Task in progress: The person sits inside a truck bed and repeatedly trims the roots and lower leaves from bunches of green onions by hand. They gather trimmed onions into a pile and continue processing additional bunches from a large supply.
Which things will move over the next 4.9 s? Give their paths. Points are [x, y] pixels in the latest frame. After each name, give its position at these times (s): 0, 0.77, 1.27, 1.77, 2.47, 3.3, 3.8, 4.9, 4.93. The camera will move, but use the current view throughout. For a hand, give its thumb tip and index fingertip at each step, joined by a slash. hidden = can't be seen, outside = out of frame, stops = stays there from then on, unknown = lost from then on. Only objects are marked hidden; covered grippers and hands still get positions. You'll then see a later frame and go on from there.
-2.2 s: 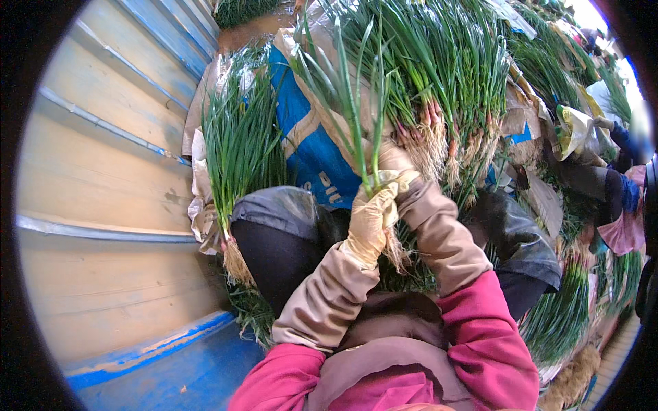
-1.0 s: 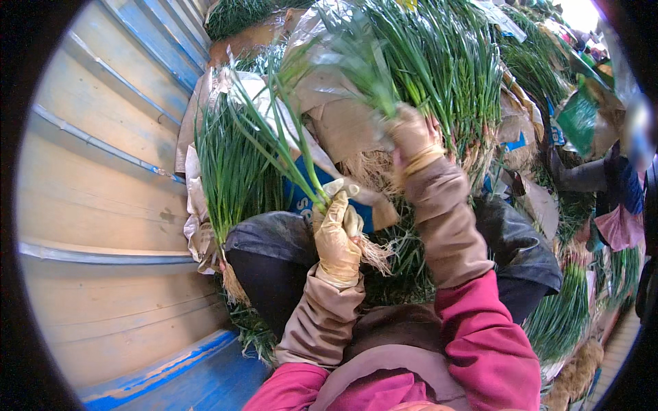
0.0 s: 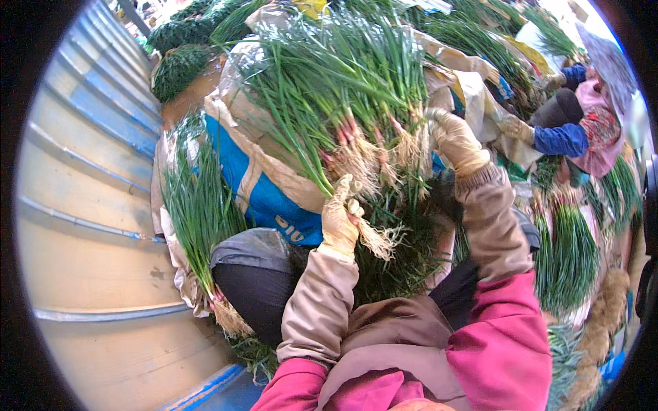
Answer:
bunch of green onions: [311, 164] [342, 130] [350, 159] [337, 181] [307, 177] [328, 186] [323, 190] [319, 185] [322, 184]
left hand: [345, 183]/[349, 178] [393, 147]/[390, 150] [382, 193]/[383, 192] [362, 213]/[366, 213] [334, 198]/[339, 191] [356, 208]/[367, 210] [348, 209]/[354, 211] [351, 210]/[354, 199] [356, 211]/[357, 200]
right hand: [433, 125]/[426, 121] [532, 253]/[532, 249] [371, 176]/[368, 171] [393, 163]/[381, 173] [350, 149]/[361, 140] [376, 204]/[372, 212] [365, 174]/[360, 173] [392, 189]/[391, 183] [392, 169]/[391, 161]

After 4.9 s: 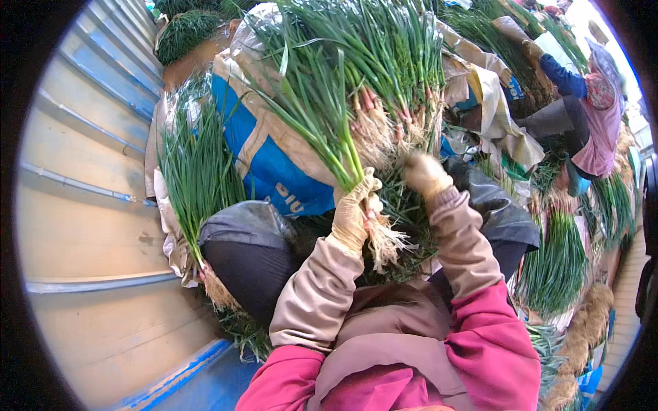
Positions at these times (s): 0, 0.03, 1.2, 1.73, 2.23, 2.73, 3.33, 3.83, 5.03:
bunch of green onions: [337, 152] [340, 152] [349, 160] [338, 149] [337, 148] [346, 151] [351, 159] [344, 157] [345, 158]
single green onion: hidden hidden hidden hidden [388, 91] [383, 134] [385, 136] hidden hidden
left hand: [368, 182]/[371, 171] [372, 183]/[374, 173] [385, 179]/[378, 178] [361, 187]/[372, 169] [374, 179]/[372, 174] [384, 178]/[384, 175] [387, 186]/[384, 190] [370, 195]/[379, 176] [382, 179]/[382, 182]
right hand: [406, 168]/[404, 163] [408, 148]/[408, 141] [400, 150]/[397, 147] [392, 208]/[389, 202] [404, 130]/[409, 114] [390, 162]/[388, 157] [397, 145]/[396, 140] [397, 188]/[393, 185] [391, 166]/[373, 167]

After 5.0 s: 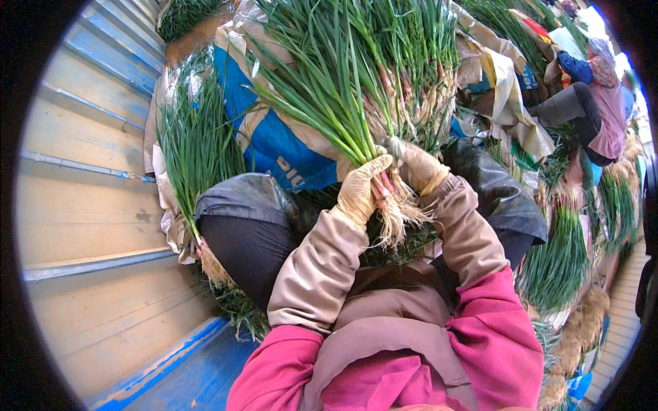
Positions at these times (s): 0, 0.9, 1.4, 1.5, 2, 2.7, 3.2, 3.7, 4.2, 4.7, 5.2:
bunch of green onions: [344, 132] [350, 138] [344, 132] [344, 130] [334, 123] [343, 126] [337, 127] [346, 125] [342, 126] [326, 119] [335, 124]
single green onion: hidden hidden [387, 68] [385, 75] [495, 99] hidden hidden hidden hidden hidden hidden
single green onion: hidden hidden hidden hidden hidden hidden [379, 43] [379, 116] [374, 108] [352, 116] hidden
left hand: [384, 155]/[384, 158] [384, 166]/[382, 160] [381, 165]/[381, 153] [382, 165]/[381, 156] [374, 157]/[370, 147] [386, 155]/[386, 154] [382, 158]/[379, 150] [382, 160]/[391, 158] [378, 163]/[380, 158] [364, 156]/[377, 136] [370, 154]/[373, 146]
right hand: [394, 141]/[374, 142] [423, 82]/[416, 76] [404, 103]/[403, 90] [394, 101]/[396, 93] [488, 106]/[482, 100] [552, 196]/[554, 184] [405, 82]/[412, 80] [399, 148]/[391, 151] [400, 112]/[387, 121] [408, 169]/[403, 152] [389, 144]/[391, 137]

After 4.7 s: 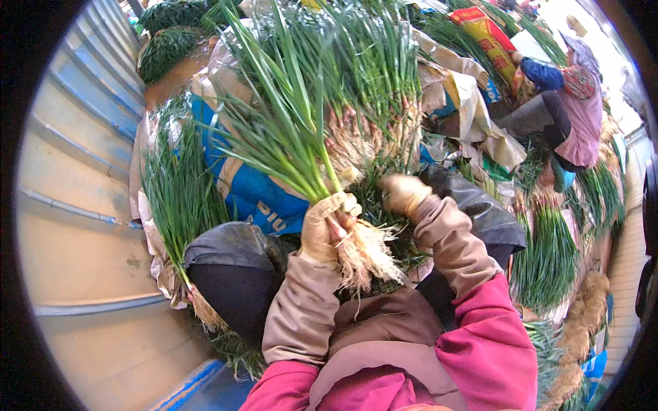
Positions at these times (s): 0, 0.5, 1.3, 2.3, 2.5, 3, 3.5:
bunch of green onions: [303, 164] [312, 168] [317, 175] [297, 168] stops
left hand: [340, 197]/[351, 176] [346, 193]/[349, 185] [350, 195]/[348, 192] [335, 197]/[339, 179] [334, 193]/[334, 174] [342, 194]/[340, 177] [337, 193]/[334, 176]
right hand: [385, 202]/[380, 187] [365, 181]/[366, 174] [357, 173]/[353, 172] [364, 168]/[366, 163] [347, 111]/[354, 105] [362, 113]/[368, 108] [372, 184]/[369, 181]

